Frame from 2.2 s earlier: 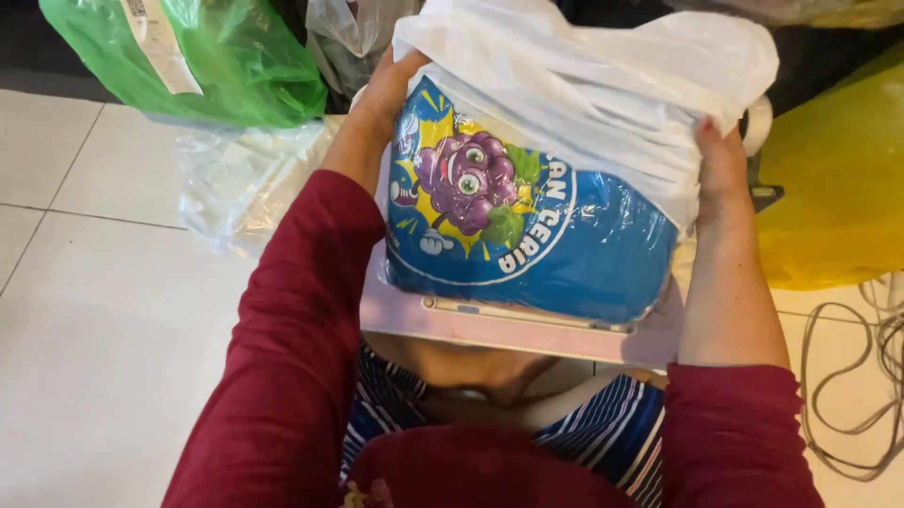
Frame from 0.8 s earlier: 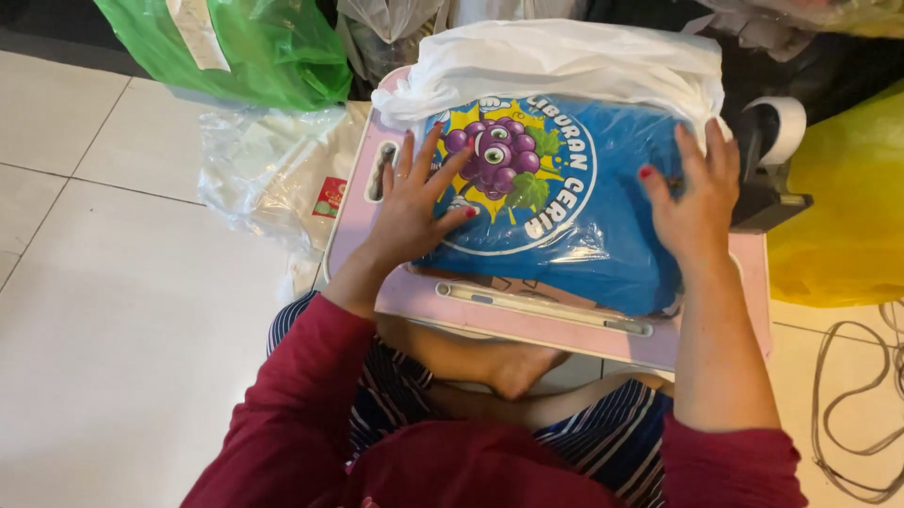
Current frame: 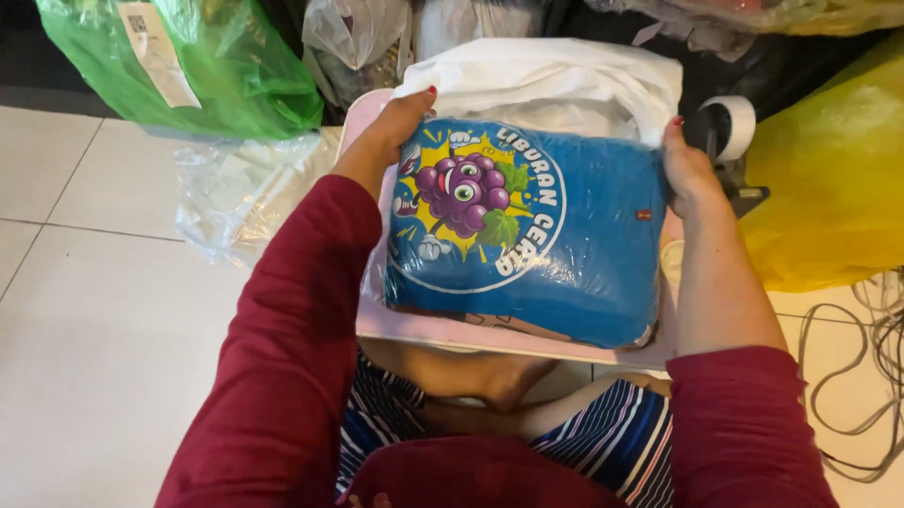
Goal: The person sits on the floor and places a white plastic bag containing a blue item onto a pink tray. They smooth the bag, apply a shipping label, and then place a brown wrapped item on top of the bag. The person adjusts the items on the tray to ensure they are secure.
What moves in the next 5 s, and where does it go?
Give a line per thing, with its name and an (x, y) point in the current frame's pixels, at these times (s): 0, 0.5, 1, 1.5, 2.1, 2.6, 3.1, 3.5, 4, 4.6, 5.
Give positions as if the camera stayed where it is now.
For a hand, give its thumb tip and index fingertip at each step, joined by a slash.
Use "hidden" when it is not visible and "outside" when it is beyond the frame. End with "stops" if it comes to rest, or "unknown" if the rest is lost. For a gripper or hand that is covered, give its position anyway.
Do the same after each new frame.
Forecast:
white plastic bag: (540, 82) (534, 83) (533, 93) (533, 93) (533, 93) (533, 93) (533, 93) (533, 93) (533, 93) (533, 93) (525, 122)
plastic-wrapped stack of folded shirts (blue and brown): (525, 230) (525, 230) (534, 220) (539, 214) (539, 219) (533, 229) (591, 129) (566, 217) (543, 298) (537, 245) (521, 224)
left hand: (432, 96)/(435, 101) (427, 122)/(427, 87) (439, 239)/(425, 187) (445, 300)/(431, 250) (496, 324)/(501, 271) (437, 171)/(420, 178) (424, 212)/(375, 100) (439, 204)/(436, 177) (400, 264)/(401, 248) (431, 203)/(405, 161) (424, 166)/(398, 128)
right hand: (680, 116)/(658, 147) (661, 136)/(688, 115) (644, 243)/(672, 212) (600, 319)/(656, 276) (541, 331)/(567, 289) (660, 197)/(656, 225) (725, 236)/(779, 172) (694, 216)/(707, 187) (724, 286)/(724, 265) (665, 222)/(682, 197) (632, 211)/(637, 151)

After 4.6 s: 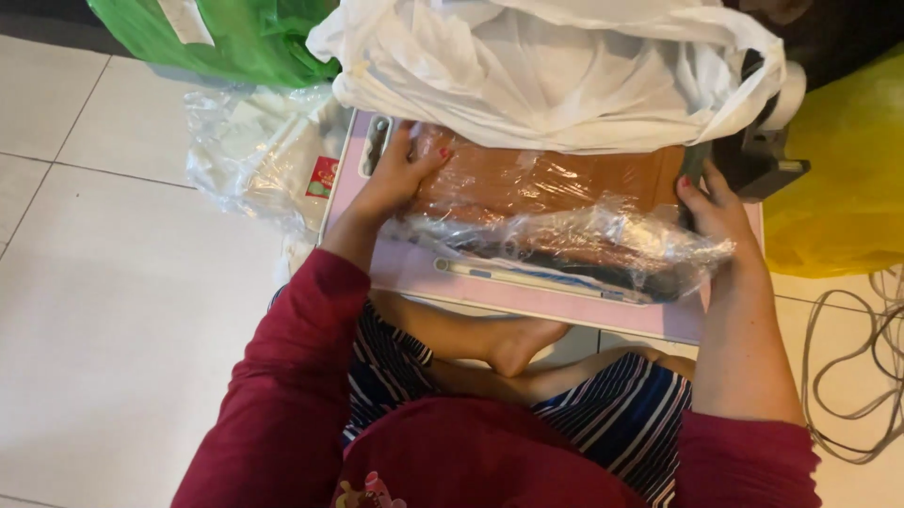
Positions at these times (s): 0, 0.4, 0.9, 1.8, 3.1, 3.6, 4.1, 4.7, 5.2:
white plastic bag: (544, 71) (535, 73) (542, 35) (533, 22) (560, 61) stops
plastic-wrapped stack of folded shirts (blue and brown): (554, 205) (545, 169) stops
left hand: (442, 160)/(416, 113) (437, 117)/(410, 75) (484, 75)/(423, 37) (517, 172)/(519, 139) (507, 238)/(510, 217) (522, 188)/(528, 152) (518, 201)/(511, 131) (518, 207)/(513, 137) (519, 209)/(514, 142)
right hand: (687, 187)/(707, 161) (655, 171)/(667, 105) (583, 126)/(577, 83) (585, 121)/(581, 84) (645, 250)/(632, 231) (646, 255)/(640, 236) (543, 167)/(551, 150) (538, 161)/(529, 155) (538, 171)/(535, 155)

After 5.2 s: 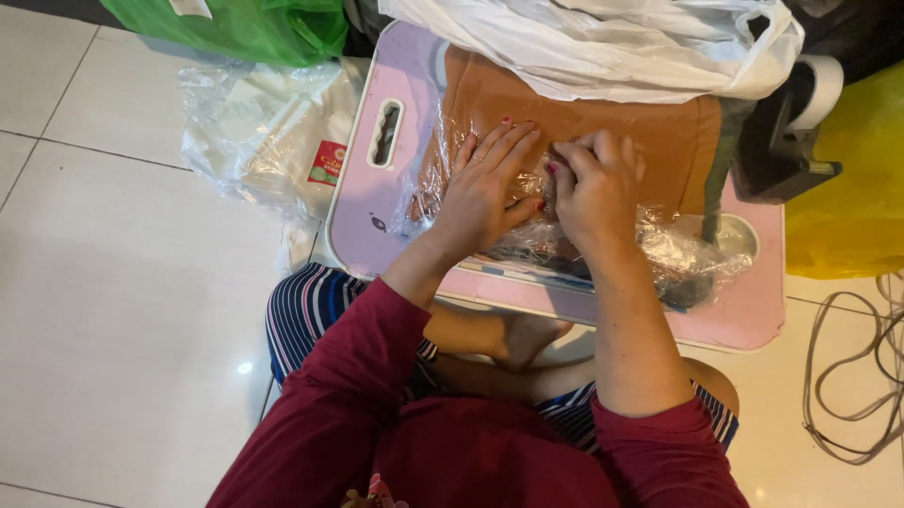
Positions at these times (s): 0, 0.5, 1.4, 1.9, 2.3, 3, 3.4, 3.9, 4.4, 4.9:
left hand: (537, 204)/(538, 134) (540, 202)/(547, 150) (541, 221)/(538, 182) (527, 251)/(551, 213) (539, 246)/(551, 232) (529, 238)/(534, 215) (517, 226)/(520, 223) (520, 224)/(519, 221) (528, 234)/(517, 218) (526, 235)/(519, 229)
right hand: (560, 165)/(557, 148) (553, 166)/(552, 168) (582, 167)/(577, 173) (675, 223)/(699, 217) (728, 278)/(759, 263) (573, 253)/(577, 237) (546, 227)/(542, 211) (568, 250)/(562, 227) (540, 215)/(533, 180) (545, 204)/(538, 181)

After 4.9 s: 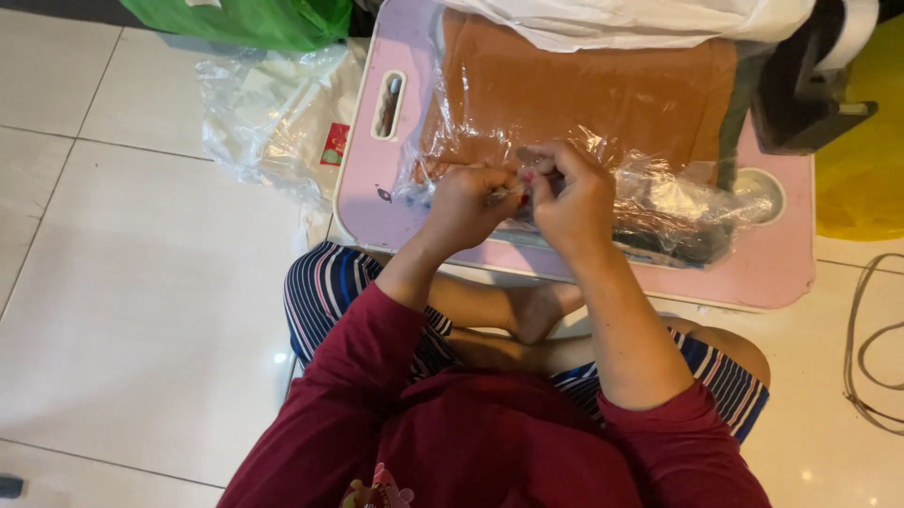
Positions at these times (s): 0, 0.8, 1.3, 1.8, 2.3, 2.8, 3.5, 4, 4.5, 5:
white plastic bag: (621, 20) (621, 20) (621, 20) (621, 20) (621, 20) (621, 20) (621, 20) (621, 20) outside outside
left hand: (522, 204)/(514, 198) (610, 192)/(615, 163) (612, 204)/(612, 188) (626, 213)/(631, 162) (635, 191)/(650, 148) (627, 191)/(632, 186) (602, 268)/(618, 231) (485, 121)/(491, 61) outside outside
right hand: (538, 170)/(527, 145) (647, 147)/(654, 155) (671, 181)/(670, 189) (792, 219)/(805, 170) (699, 172)/(708, 141) (718, 193)/(722, 200) (735, 192)/(758, 140) (712, 191)/(726, 126) outside (795, 32)/(788, 30)

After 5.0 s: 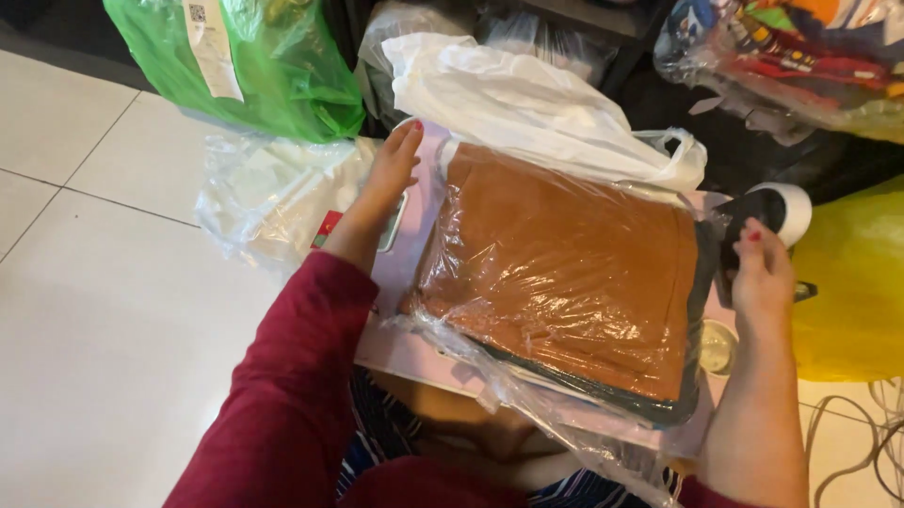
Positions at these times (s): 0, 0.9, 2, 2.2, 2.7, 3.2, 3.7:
plastic-wrapped stack of folded shirts (blue and brown): (562, 275) (566, 290) (547, 283) (555, 287) (539, 265) (550, 273) (554, 283)
left hand: (418, 136)/(418, 130) (456, 290)/(430, 241) (492, 293)/(499, 234) (516, 308)/(527, 248) (413, 163)/(372, 152) (472, 182)/(419, 151) (423, 280)/(397, 220)
right hand: (748, 238)/(742, 229) (667, 350)/(692, 330) (671, 316)/(709, 296) (603, 340)/(643, 290) (724, 254)/(694, 260) (699, 252)/(695, 256) (668, 361)/(697, 341)

